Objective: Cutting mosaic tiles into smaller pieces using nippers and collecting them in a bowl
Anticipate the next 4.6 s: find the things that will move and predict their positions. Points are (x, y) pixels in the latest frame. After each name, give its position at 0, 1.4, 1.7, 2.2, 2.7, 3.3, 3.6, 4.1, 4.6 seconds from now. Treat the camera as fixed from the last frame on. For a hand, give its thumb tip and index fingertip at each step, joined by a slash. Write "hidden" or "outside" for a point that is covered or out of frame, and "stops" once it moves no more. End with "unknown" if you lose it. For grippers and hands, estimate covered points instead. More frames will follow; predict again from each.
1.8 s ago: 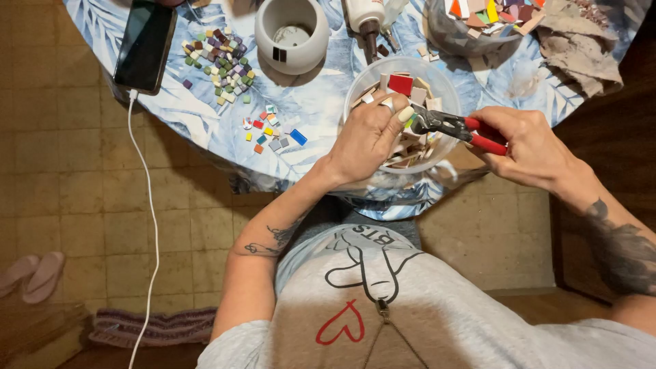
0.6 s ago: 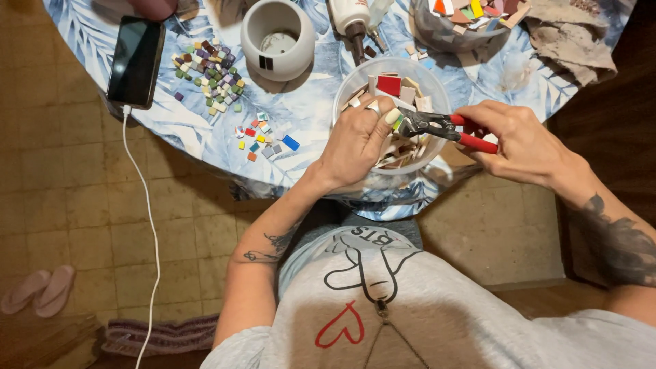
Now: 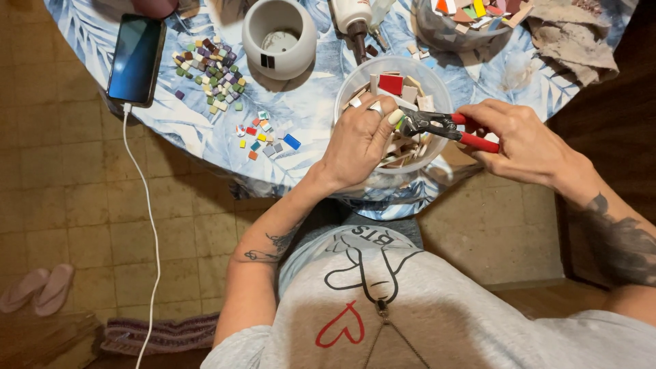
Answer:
red-handled tile nippers: (449, 126) (486, 89) (481, 93) (488, 94) (475, 112) (488, 92) (484, 95) (485, 90) (501, 113)
small green-yellow tile piece: (400, 124) (356, 93) (364, 94) (320, 133) (288, 162) stops
left hand: (396, 113)/(386, 130) (331, 55)/(371, 86) (343, 60)/(378, 88) (241, 146)/(242, 139) (279, 161)/(260, 152) (313, 147)/(316, 137) (332, 121)/(333, 107) (304, 104)/(315, 99) (285, 77)/(292, 57)
right hand: (468, 145)/(456, 114) (457, 111)/(458, 98) (457, 114)/(460, 98) (464, 117)/(469, 97) (456, 117)/(464, 100) (464, 119)/(470, 100) (459, 116)/(464, 98) (460, 113)/(463, 98) (468, 117)/(475, 110)

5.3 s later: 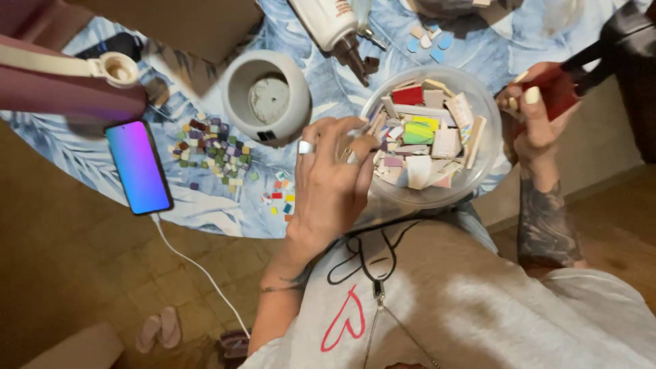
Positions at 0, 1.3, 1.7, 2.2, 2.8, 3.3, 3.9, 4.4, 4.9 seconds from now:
red-handled tile nippers: (579, 74) (528, 93) (525, 83) (530, 74) (535, 80) stops
brown rectangular tile piece: hidden hidden hidden hidden (343, 139) (292, 139) (289, 128) (313, 132) (337, 139)
left hand: (366, 153)/(373, 143) (415, 143)/(417, 131) (408, 122)/(410, 129) (412, 126)/(421, 114) (345, 148)/(345, 134) (297, 148)/(285, 115) (316, 138)/(279, 106) (331, 148)/(302, 113) (344, 148)/(333, 115)
right hand: (529, 91)/(527, 77) (504, 107)/(497, 96) (505, 105)/(503, 88) (506, 100)/(503, 85) (507, 103)/(508, 82) (505, 108)/(504, 86) (505, 106)/(503, 86) (506, 107)/(503, 87) (511, 105)/(507, 84)

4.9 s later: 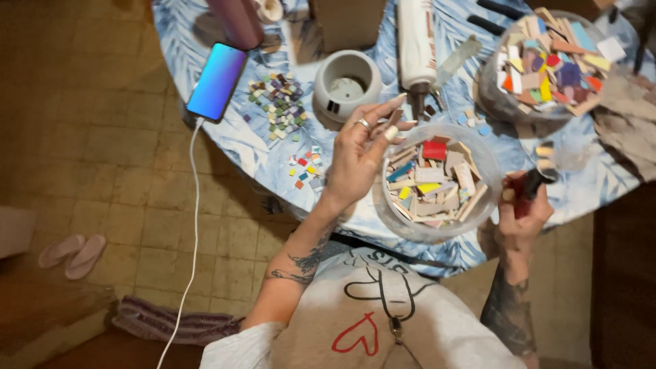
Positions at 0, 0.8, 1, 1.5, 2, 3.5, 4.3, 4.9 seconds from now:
red-handled tile nippers: (533, 184) (493, 158) (492, 160) (492, 161) (493, 163) (497, 179) stops
brown rectangular tile piece: (395, 118) (453, 154) (452, 154) (452, 153) (451, 154) (463, 165) (456, 165) (452, 166)
left hand: (395, 128)/(403, 100) (434, 150)/(443, 146) (435, 151)/(444, 148) (439, 151)/(445, 147) (441, 152)/(444, 149) (454, 160)/(457, 157) (448, 162)/(450, 157) (441, 162)/(445, 159)
right hand: (510, 192)/(513, 177) (514, 185)/(507, 150) (513, 188)/(506, 153) (518, 190)/(507, 151) (525, 190)/(506, 161) (520, 205)/(509, 166) (510, 202)/(506, 165) (513, 205)/(502, 169)

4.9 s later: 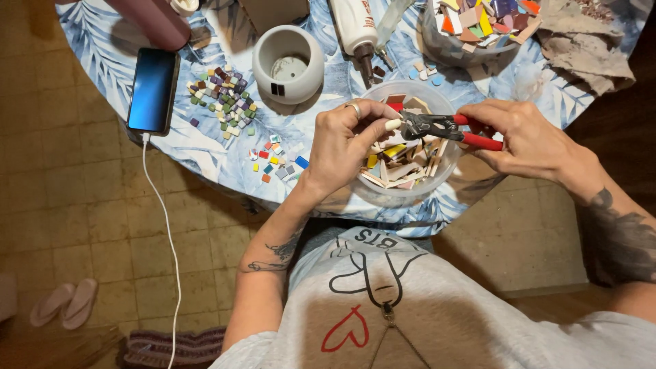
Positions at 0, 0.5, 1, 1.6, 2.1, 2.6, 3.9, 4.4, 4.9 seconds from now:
red-handled tile nippers: (451, 127) (455, 129) (467, 121) (463, 123) (463, 122) (462, 122) (451, 121) (455, 121) (448, 100)
brown rectangular tile piece: (403, 122) (404, 123) (395, 107) (411, 118) (407, 118) (402, 120) (391, 123) (389, 116) (381, 97)
left hand: (391, 121)/(395, 116) (395, 122)/(397, 117) (386, 108)/(398, 101) (401, 119)/(412, 109) (400, 121)/(401, 116) (393, 123)/(397, 116) (380, 124)/(387, 118) (377, 120)/(385, 112) (373, 103)/(378, 92)
right hand: (475, 148)/(458, 115) (479, 142)/(462, 122) (478, 143)/(473, 112) (484, 145)/(473, 110) (486, 145)/(471, 109) (484, 147)/(470, 112) (472, 144)/(457, 107) (477, 145)/(463, 106) (471, 122)/(457, 86)

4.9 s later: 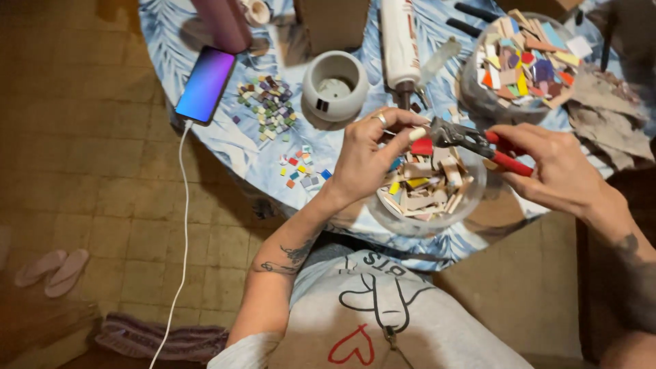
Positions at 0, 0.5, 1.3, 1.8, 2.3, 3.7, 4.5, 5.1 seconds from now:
red-handled tile nippers: (480, 144) (475, 148) (479, 152) (480, 156) (481, 158) (479, 165) (482, 167) (523, 161)
brown rectangular tile piece: (425, 127) (434, 135) (436, 141) (437, 147) (438, 149) (432, 155) (437, 157) (451, 166)
left hand: (417, 130)/(423, 122) (424, 137)/(428, 132) (425, 134)/(419, 143) (433, 141)/(425, 153) (435, 143)/(427, 155) (427, 150)/(429, 156) (430, 151)/(427, 162) (454, 162)/(454, 180)
right hand: (499, 167)/(490, 132) (498, 177)/(485, 135) (513, 183)/(491, 140) (500, 181)/(490, 144) (501, 186)/(490, 146) (495, 187)/(483, 161) (499, 184)/(488, 167) (447, 170)/(473, 166)

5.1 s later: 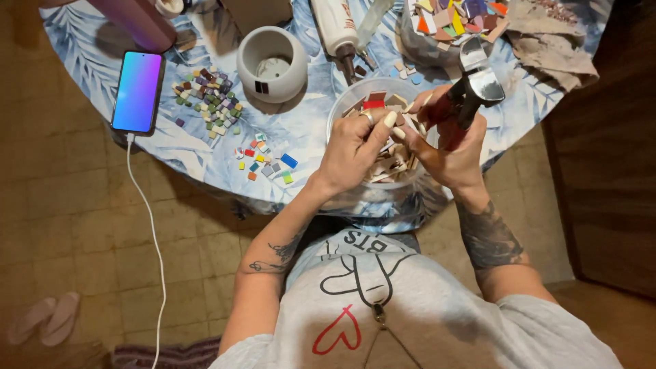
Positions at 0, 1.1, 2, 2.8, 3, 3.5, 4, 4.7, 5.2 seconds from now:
red-handled tile nippers: (466, 100) (442, 122) (433, 124) (443, 126) (443, 125) (444, 128) (442, 130) (440, 130) (467, 110)
brown rectangular tile piece: (398, 121) (391, 112) (385, 114) (391, 121) (392, 121) (393, 123) (391, 126) (389, 128) hidden
left hand: (397, 115)/(402, 135) (383, 105)/(377, 130) (376, 107)/(375, 127) (386, 119)/(377, 131) (385, 120)/(383, 129) (388, 118)/(381, 132) (385, 122)/(380, 135) (381, 126)/(376, 137) (381, 122)/(373, 136)
right hand: (397, 127)/(420, 117) (457, 139)/(449, 115) (452, 141)/(440, 114) (471, 142)/(454, 114) (468, 142)/(454, 114) (464, 143)/(452, 121) (463, 145)/(451, 127) (463, 144)/(446, 121) (457, 135)/(450, 112)

